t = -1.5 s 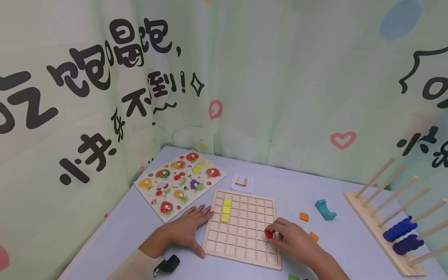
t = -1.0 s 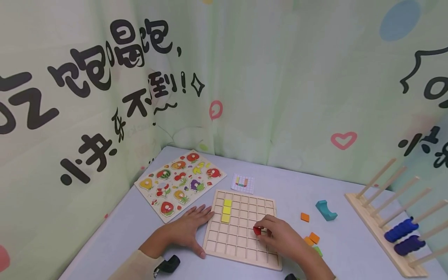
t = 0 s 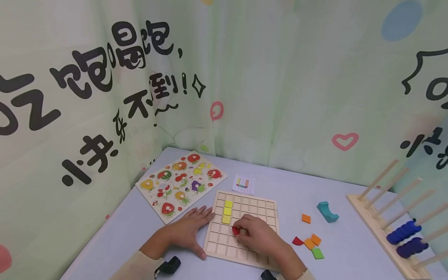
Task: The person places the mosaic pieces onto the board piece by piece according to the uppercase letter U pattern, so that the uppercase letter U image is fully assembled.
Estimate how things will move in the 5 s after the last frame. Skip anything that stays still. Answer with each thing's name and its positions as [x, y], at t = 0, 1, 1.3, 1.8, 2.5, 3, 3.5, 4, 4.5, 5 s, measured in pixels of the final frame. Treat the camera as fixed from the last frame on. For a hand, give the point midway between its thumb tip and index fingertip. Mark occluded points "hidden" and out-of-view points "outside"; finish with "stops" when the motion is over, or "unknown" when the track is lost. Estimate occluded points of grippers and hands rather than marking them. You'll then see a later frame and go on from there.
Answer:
red quarter-circle tile: [236, 231] [227, 227] stops
right hand: [240, 231] [231, 226] [230, 227] [230, 227] [230, 226] [235, 227] [256, 228] [280, 233] [293, 245] [295, 272]

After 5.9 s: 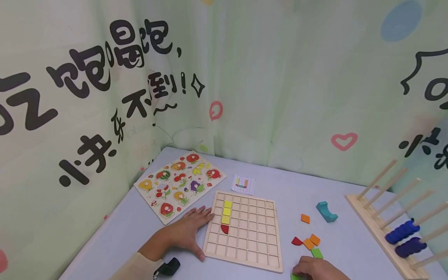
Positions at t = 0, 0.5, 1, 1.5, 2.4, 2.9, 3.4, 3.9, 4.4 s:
green square tile: [296, 277] [290, 268] [278, 257] [262, 247] [244, 235] [237, 232] stops
right hand: outside [292, 268] [281, 257] [265, 245] [248, 234] [241, 231] stops

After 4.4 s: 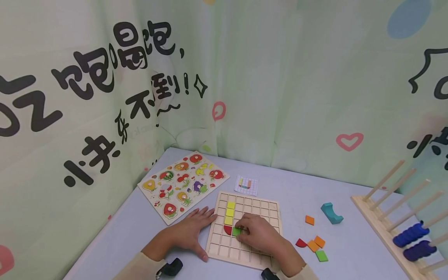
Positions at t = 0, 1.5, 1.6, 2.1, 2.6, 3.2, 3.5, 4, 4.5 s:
green square tile: [322, 256] [322, 256] [322, 256] [322, 256] [322, 255] [320, 256] [320, 257] [317, 255] [304, 249]
right hand: [241, 231] [292, 243] [296, 246] [316, 255] [322, 257] [320, 258] [320, 258] [317, 254] [305, 249]

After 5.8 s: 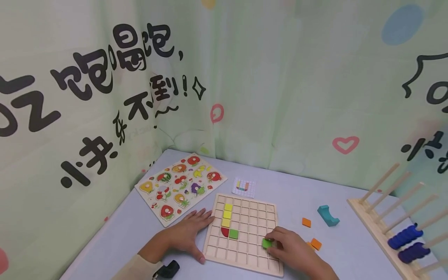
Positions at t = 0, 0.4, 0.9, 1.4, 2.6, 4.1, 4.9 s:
green square tile: [267, 243] [262, 242] [256, 239] [248, 237] [243, 236] stops
right hand: [270, 242] [265, 240] [260, 238] [252, 235] [248, 234] [269, 236] [298, 245]

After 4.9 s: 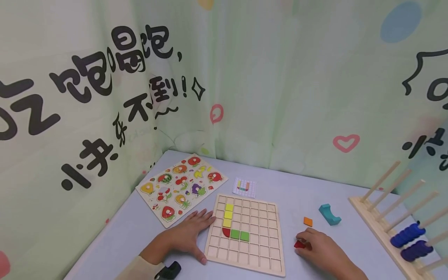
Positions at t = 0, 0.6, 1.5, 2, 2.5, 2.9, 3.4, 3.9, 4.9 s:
red quarter-circle tile: [299, 245] [297, 244] [275, 238] [265, 236] [258, 237] stops
right hand: [299, 245] [297, 244] [275, 237] [266, 235] [259, 236] [256, 235] [255, 235] [255, 234] [277, 238]

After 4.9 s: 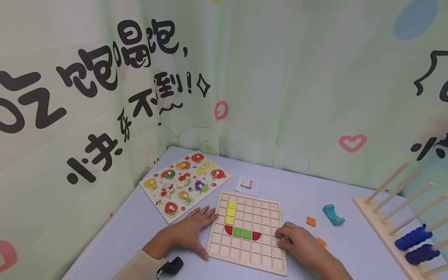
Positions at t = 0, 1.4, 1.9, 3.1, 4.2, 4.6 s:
orange square tile: hidden [312, 246] [308, 243] [283, 231] [262, 227] [261, 227]
right hand: [280, 238] [313, 247] [310, 243] [285, 231] [266, 226] [265, 226]

